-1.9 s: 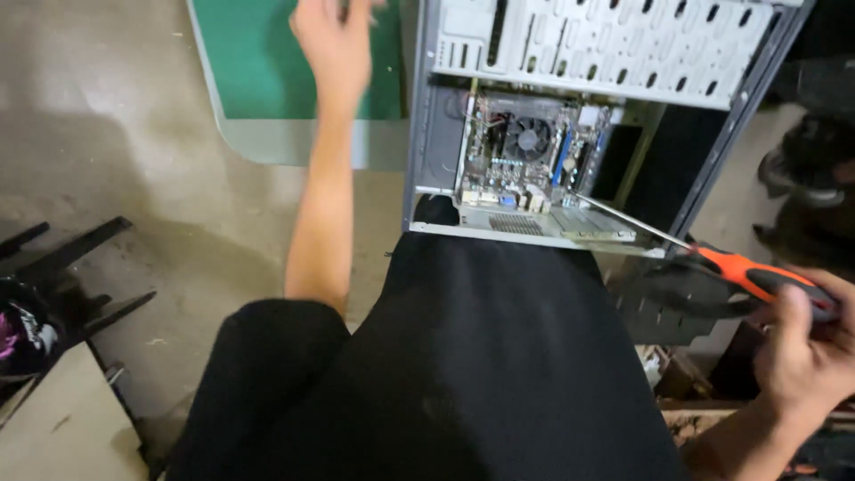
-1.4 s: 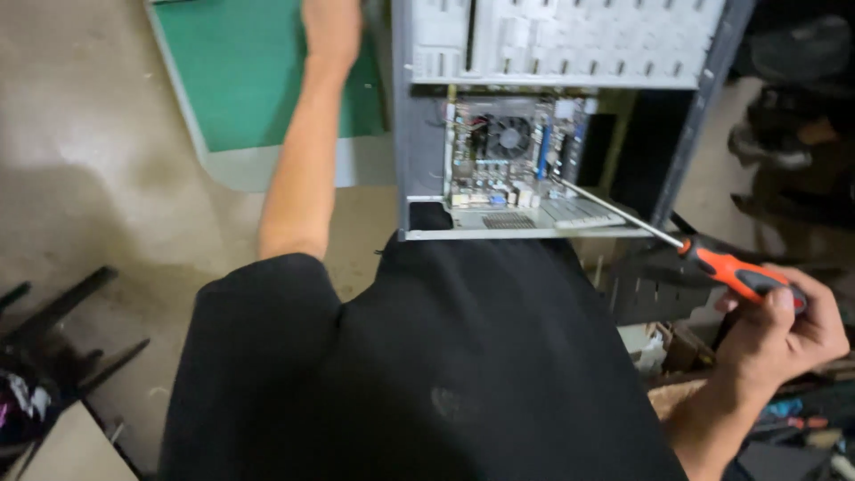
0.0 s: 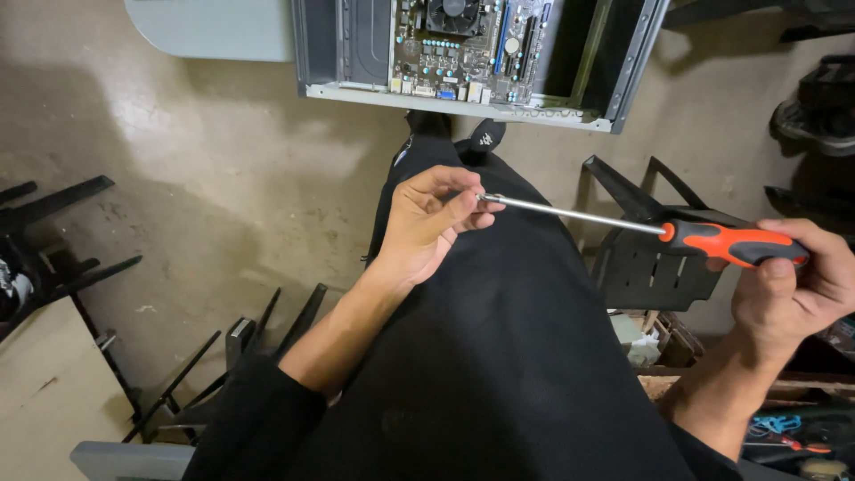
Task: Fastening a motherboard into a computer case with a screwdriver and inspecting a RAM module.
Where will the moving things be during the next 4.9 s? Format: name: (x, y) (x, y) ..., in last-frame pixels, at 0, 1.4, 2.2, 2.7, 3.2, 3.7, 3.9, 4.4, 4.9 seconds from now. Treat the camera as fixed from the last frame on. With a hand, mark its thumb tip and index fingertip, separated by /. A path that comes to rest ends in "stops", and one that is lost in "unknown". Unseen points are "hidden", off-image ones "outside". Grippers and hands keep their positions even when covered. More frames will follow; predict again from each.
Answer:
orange and black long screwdriver: (661, 231) (557, 177) (557, 170) (553, 167) (552, 170) (557, 175) (565, 183) (581, 197) (562, 171)
small metal screw: (480, 196) (334, 85) (343, 103) (345, 99) (354, 103) (357, 113) (363, 111) (361, 75) hidden
left hand: (475, 197)/(477, 186) (326, 88)/(330, 69) (337, 106)/(342, 88) (334, 105)/(344, 85) (347, 100)/(355, 87) (352, 109)/(367, 95) (360, 107)/(371, 96) (355, 71)/(361, 58) (360, 65)/(353, 44)
right hand: (767, 265)/(763, 227) (654, 199)/(678, 171) (659, 177)/(674, 149) (653, 181)/(669, 152) (652, 185)/(676, 156) (658, 194)/(681, 163) (670, 203)/(692, 172) (691, 237)/(713, 205) (669, 212)/(693, 176)

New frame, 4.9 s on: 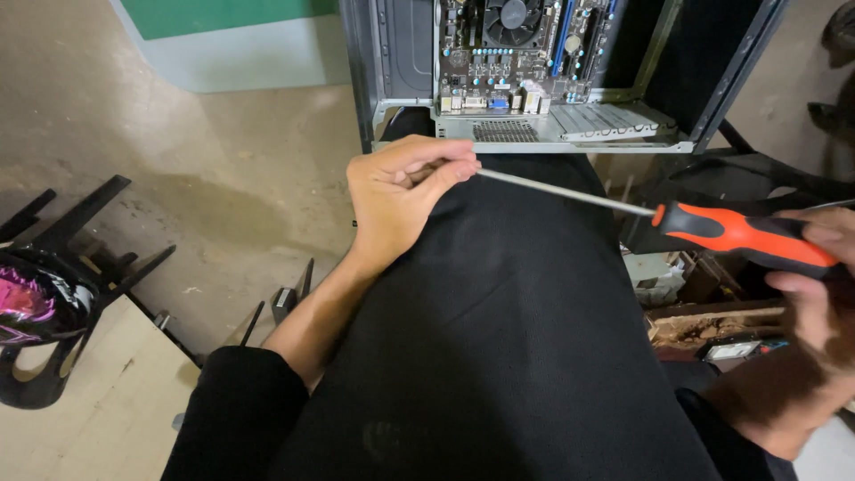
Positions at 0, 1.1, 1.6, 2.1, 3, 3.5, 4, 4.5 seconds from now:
orange and black long screwdriver: (660, 215) (745, 149) (767, 126) (760, 134) (737, 82) (652, 8) outside outside
small metal screw: hidden (536, 157) (572, 163) (563, 164) (550, 47) hidden hidden hidden
left hand: (473, 164)/(470, 149) (530, 159)/(532, 135) (563, 168)/(561, 142) (558, 170)/(542, 144) (476, 34)/outside (472, 16)/outside (474, 23)/(454, 60) (481, 38)/(464, 75)
right hand: (786, 275)/(811, 233) outside outside outside (850, 121)/outside (736, 43)/(760, 6) (636, 11)/outside (602, 2)/outside

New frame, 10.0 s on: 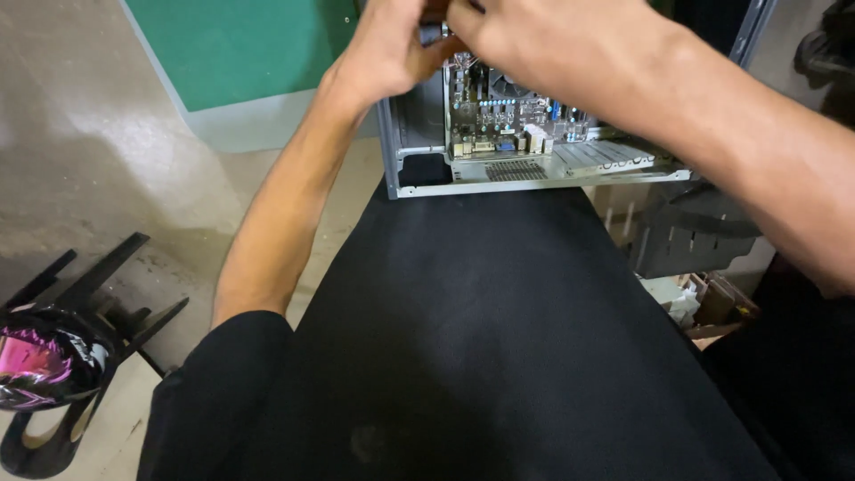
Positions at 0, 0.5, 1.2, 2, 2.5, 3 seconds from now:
left hand: (462, 34)/(455, 2) (445, 41)/(450, 17) (450, 47)/outside (439, 38)/(453, 0) (429, 47)/(440, 30) (451, 48)/(449, 10)

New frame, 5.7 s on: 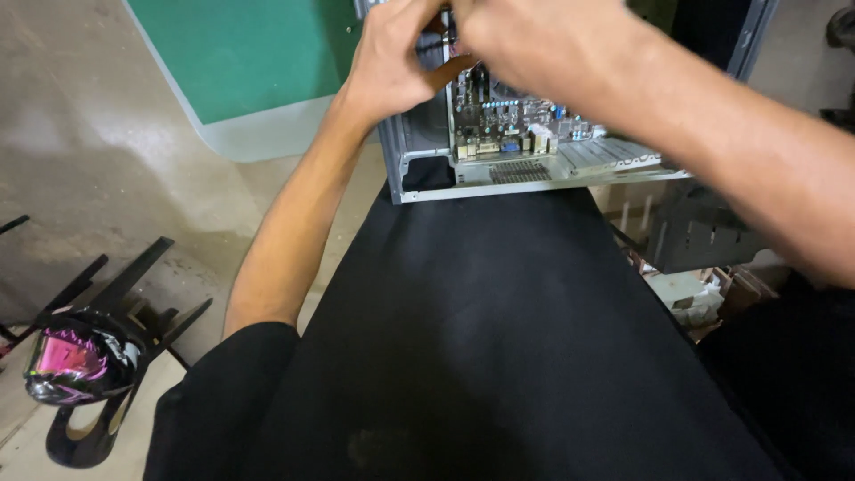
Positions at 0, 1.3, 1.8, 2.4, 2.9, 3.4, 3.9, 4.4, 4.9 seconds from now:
orange and black long screwdriver: hidden hidden hidden (483, 91) (415, 254) (282, 81) (303, 43) (295, 45) (294, 46)
left hand: (470, 50)/(459, 13) (454, 48)/(437, 33) (454, 50)/(437, 32) (469, 84)/(476, 77) (422, 264)/(419, 261) (292, 108)/(288, 100) (305, 67)/(297, 56) (296, 73)/(280, 54) (239, 96)/(229, 84)

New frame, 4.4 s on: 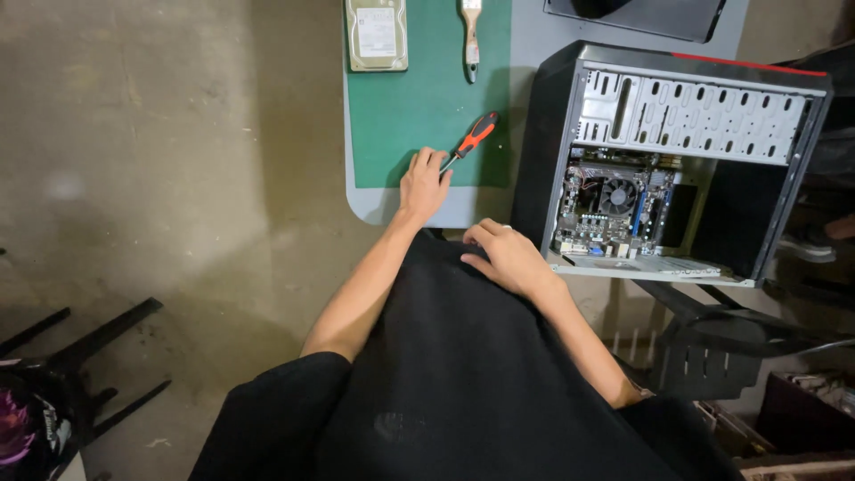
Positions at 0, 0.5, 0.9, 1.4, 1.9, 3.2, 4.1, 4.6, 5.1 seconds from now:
green RAM module: outside outside outside outside outside (573, 57) (698, 213) (677, 287) (682, 317)
left hand: (449, 174)/(445, 159) (411, 180)/(408, 170) (357, 169)/(355, 159) (331, 280)/(325, 276) (329, 262)/(324, 261) (530, 18)/outside (628, 295)/(615, 254) (617, 356)/(599, 333) (630, 361)/(628, 335)
right hand: (467, 259)/(470, 245) (450, 211)/(453, 196) (433, 34)/(430, 4) outside outside (644, 77)/(637, 100) (804, 345)/outside outside outside

